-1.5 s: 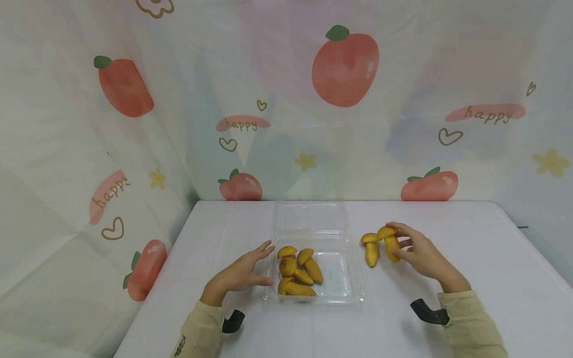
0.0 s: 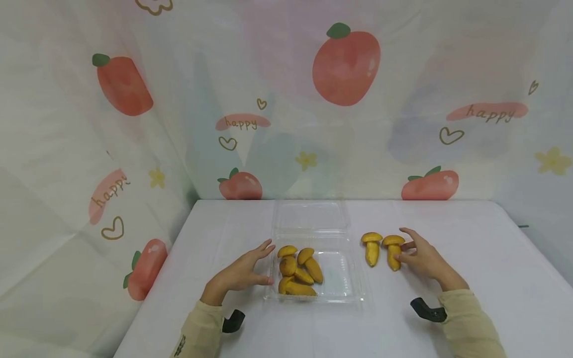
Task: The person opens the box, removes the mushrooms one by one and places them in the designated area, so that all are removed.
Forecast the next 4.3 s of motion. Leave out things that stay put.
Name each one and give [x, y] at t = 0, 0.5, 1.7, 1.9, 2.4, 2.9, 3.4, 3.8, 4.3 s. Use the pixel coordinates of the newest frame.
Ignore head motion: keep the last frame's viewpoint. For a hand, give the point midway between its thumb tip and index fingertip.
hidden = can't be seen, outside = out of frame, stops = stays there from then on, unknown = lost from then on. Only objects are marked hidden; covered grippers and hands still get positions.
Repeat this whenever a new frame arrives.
right hand: [407, 241] [402, 230] [324, 258] [320, 261] [314, 268] [313, 271] [317, 271] [320, 270] [320, 267]

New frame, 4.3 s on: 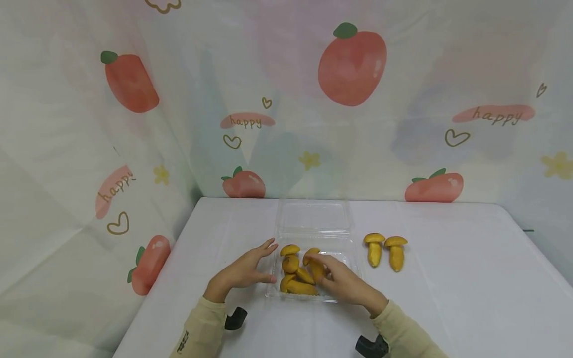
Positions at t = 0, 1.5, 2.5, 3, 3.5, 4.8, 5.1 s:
yellow toy mushroom: [315, 265] [345, 246] [394, 238] [409, 240] [421, 249] [421, 254] [422, 255]
right hand: [322, 266] [352, 244] [399, 232] [413, 233] [426, 241] stops

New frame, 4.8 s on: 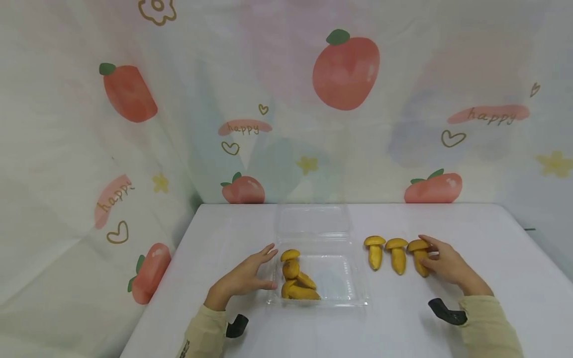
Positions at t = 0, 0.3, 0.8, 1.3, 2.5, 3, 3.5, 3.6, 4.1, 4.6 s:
right hand: [428, 248] [429, 245] [439, 235] [431, 227] [373, 234] [341, 252] [321, 271] [318, 274] [304, 286] [296, 291]

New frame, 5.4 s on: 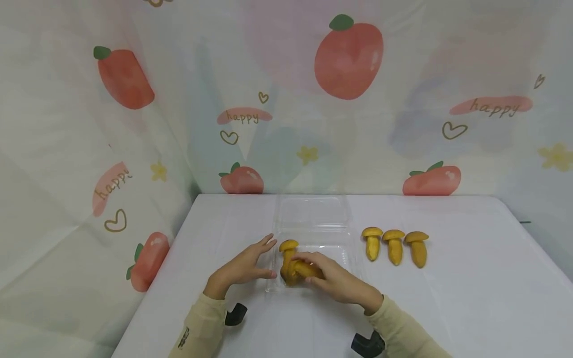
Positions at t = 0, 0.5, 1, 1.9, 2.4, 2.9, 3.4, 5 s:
yellow toy mushroom: [304, 268] [313, 255] [323, 248] [358, 249] [378, 242] [401, 237] [418, 238] [449, 247]
right hand: [308, 267] [322, 245] [330, 236] [364, 241] [386, 235] [411, 231] [426, 229] [459, 238]

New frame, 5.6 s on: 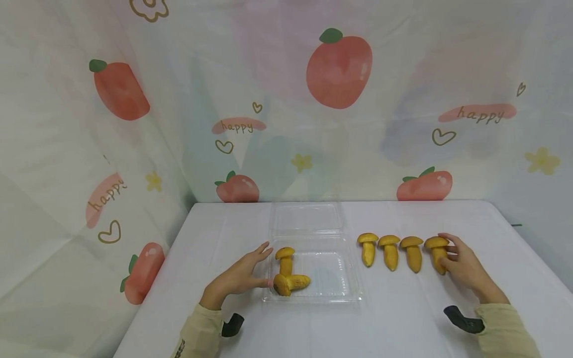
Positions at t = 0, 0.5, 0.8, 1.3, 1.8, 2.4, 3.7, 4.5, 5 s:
right hand: [448, 245] [447, 245] [449, 245] [454, 238] [452, 230] [418, 230] [352, 242] [306, 257] [298, 270]

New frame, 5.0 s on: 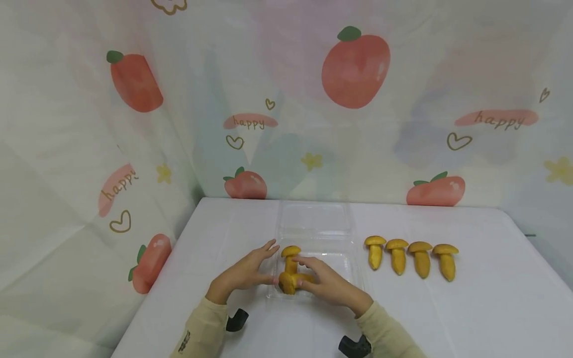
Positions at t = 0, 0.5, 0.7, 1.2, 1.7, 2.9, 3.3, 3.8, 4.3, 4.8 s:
yellow toy mushroom with brown-spotted cap: [295, 282] [294, 283] [295, 284] [296, 286] [301, 286] [321, 254] [340, 249] [368, 250] [394, 246] [421, 244]
right hand: [304, 269] [302, 276] [303, 277] [305, 278] [310, 274] [332, 243] [351, 242] [378, 244] [406, 237] [432, 235]

